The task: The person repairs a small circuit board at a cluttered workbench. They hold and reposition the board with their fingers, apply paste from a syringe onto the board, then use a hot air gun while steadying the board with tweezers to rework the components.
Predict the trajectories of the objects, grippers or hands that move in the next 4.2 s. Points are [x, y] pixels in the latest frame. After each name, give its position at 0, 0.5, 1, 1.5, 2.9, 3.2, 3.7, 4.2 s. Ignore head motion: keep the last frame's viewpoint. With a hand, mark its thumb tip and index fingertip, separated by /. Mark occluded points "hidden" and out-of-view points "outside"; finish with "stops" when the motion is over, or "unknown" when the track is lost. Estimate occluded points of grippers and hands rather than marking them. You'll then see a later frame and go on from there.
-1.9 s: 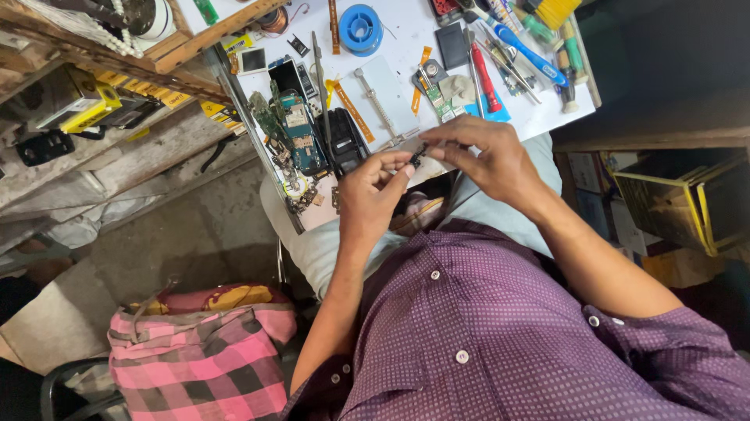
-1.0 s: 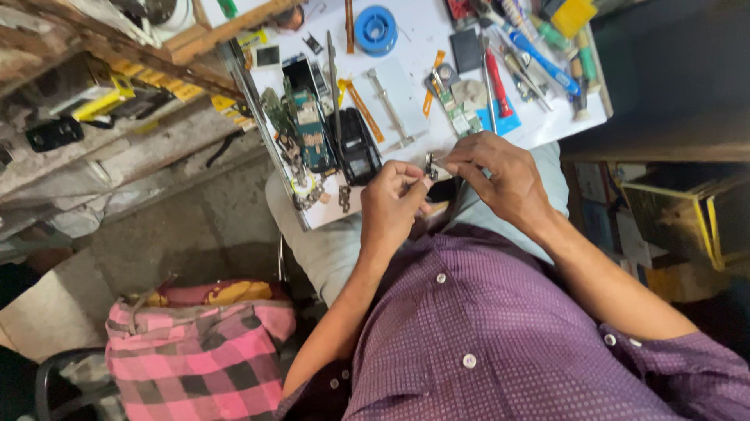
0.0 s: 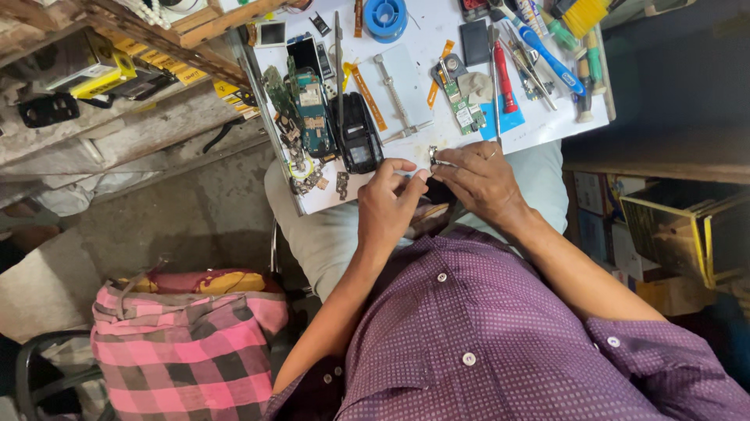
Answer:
small dark circuit board: [434, 157] [428, 123] [417, 98] [415, 97] [417, 110] stops
left hand: [425, 174]/[414, 168] [418, 135]/[409, 133] [388, 98]/[377, 88] [383, 87]/[377, 73] [387, 106]/[388, 99] stops
right hand: [443, 180]/[437, 169] [438, 145]/[432, 133] [427, 121]/[421, 109] [424, 115]/[421, 104] [425, 127]/[421, 117] [425, 128]/[420, 119] [424, 130]/[430, 109] [422, 126]/[428, 109]

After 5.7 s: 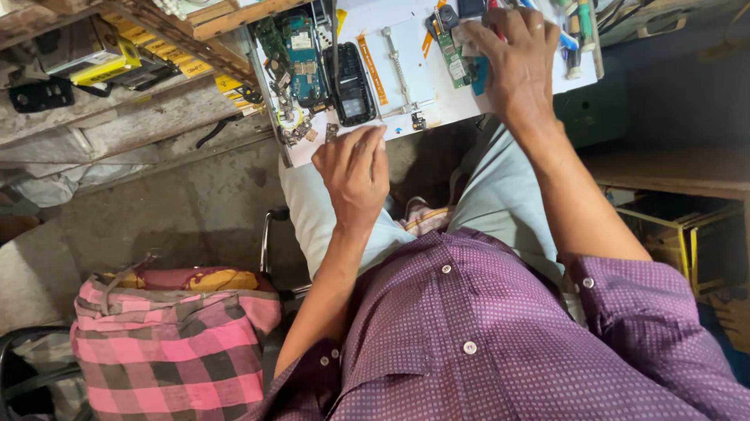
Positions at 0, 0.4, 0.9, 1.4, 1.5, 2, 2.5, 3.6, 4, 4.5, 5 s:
crumpled off-white cloth: [469, 37] [519, 18] [525, 38] [533, 31] [533, 31] [540, 23] [451, 139] [430, 125] [428, 125] [433, 131] [427, 121]
left hand: [380, 143]/[380, 127] [376, 174]/[375, 161] [414, 190]/[416, 180] [419, 194]/[417, 184] [421, 193]/[419, 183] [401, 178]/[400, 166] [410, 149]/[409, 132] [412, 143]/[416, 129] stops
right hand: [495, 52]/[467, 35] [539, 22]/[538, 12] [543, 47]/[547, 34] [544, 92]/[557, 95] [544, 89]/[553, 78] [551, 37]/[563, 36] [454, 140]/[460, 133] [443, 140]/[426, 128] [445, 141]/[426, 127] [453, 144]/[435, 130] [444, 142]/[427, 127]

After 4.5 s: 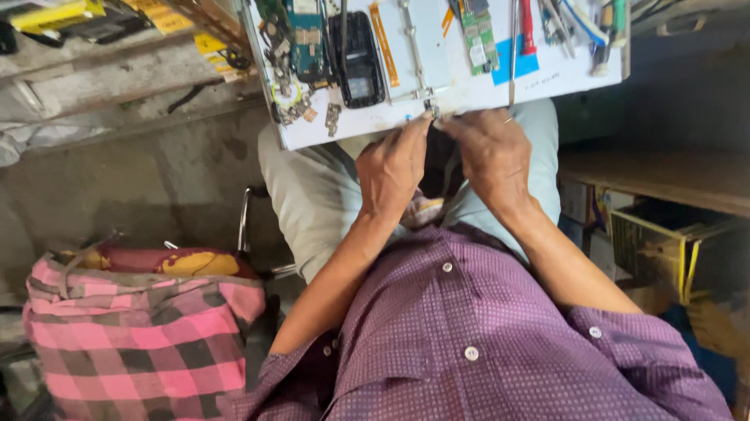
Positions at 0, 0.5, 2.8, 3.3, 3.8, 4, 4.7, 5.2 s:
crumpled off-white cloth: [444, 118] [439, 107] hidden hidden [545, 49] stops
purple flux paste syringe: hidden hidden hidden hidden [589, 24] [556, 92] [504, 158] [523, 153]
left hand: [422, 130]/[425, 117] [420, 131]/[425, 119] [423, 174]/[424, 159] [434, 152]/[436, 133] [530, 108]/[511, 45] [508, 164]/[494, 111] [458, 152]/[474, 141] [472, 154]/[487, 148]

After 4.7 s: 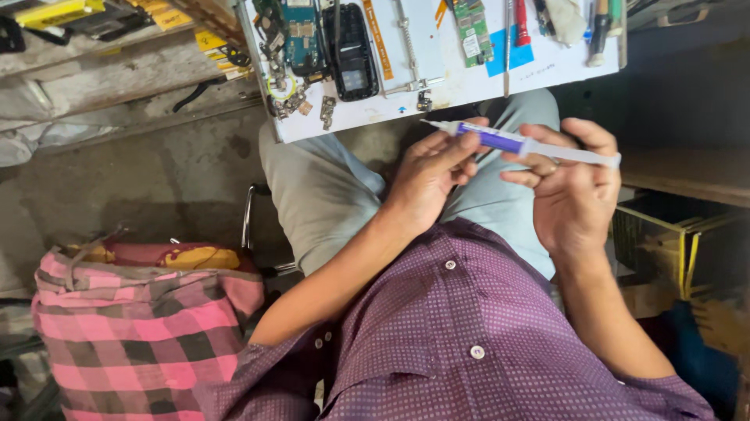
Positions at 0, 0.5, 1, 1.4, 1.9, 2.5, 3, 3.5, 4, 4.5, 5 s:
purple flux paste syringe: [516, 144] [537, 140] [536, 122] [546, 97] [533, 94] [524, 92] [521, 90] [518, 88] [517, 87] [518, 84] [519, 81]
left hand: [466, 137]/[484, 128] [481, 141]/[498, 135] [481, 130]/[494, 134] [458, 141]/[464, 142] [411, 131]/[422, 108] stops
right hand: [575, 161]/[573, 114] [560, 142]/[642, 125] [526, 132]/[642, 112] [527, 112]/[650, 88] [526, 102]/[639, 76] [515, 99]/[619, 73] [513, 95]/[617, 65] [510, 95]/[608, 61] [509, 96]/[603, 61] [509, 90]/[609, 60] [510, 86]/[612, 55]

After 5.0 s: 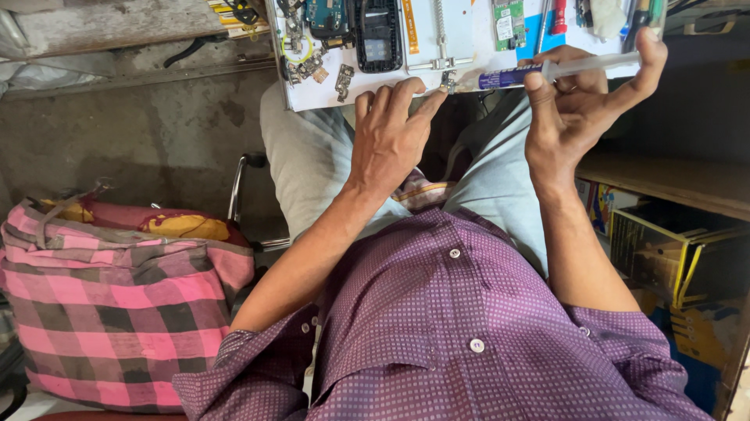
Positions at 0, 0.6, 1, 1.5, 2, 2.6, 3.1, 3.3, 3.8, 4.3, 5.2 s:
right hand: [531, 77]/[643, 55] [537, 82]/[652, 60] [537, 82]/[647, 65] [533, 85]/[644, 63] [532, 83]/[644, 61] [535, 79]/[650, 62] [534, 75]/[653, 55] [533, 74]/[652, 48] [531, 86]/[644, 59] [548, 81]/[649, 64] [543, 87]/[643, 59]

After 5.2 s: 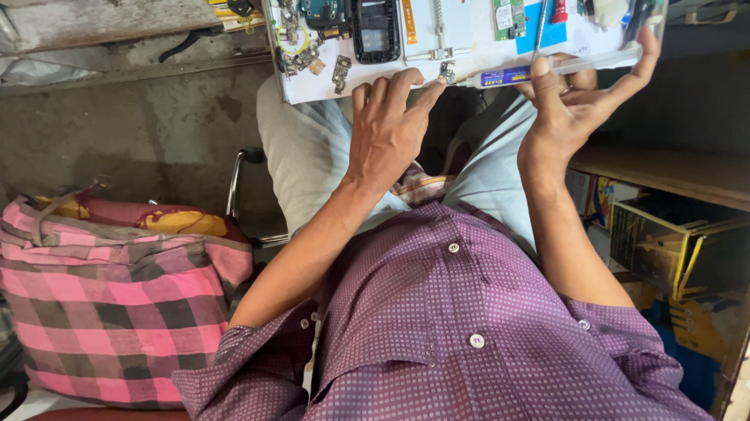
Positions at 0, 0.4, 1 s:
purple flux paste syringe: [541, 71] [546, 70] [558, 72]
right hand: [543, 73]/[645, 41] [545, 64]/[646, 43] [559, 67]/[661, 48]

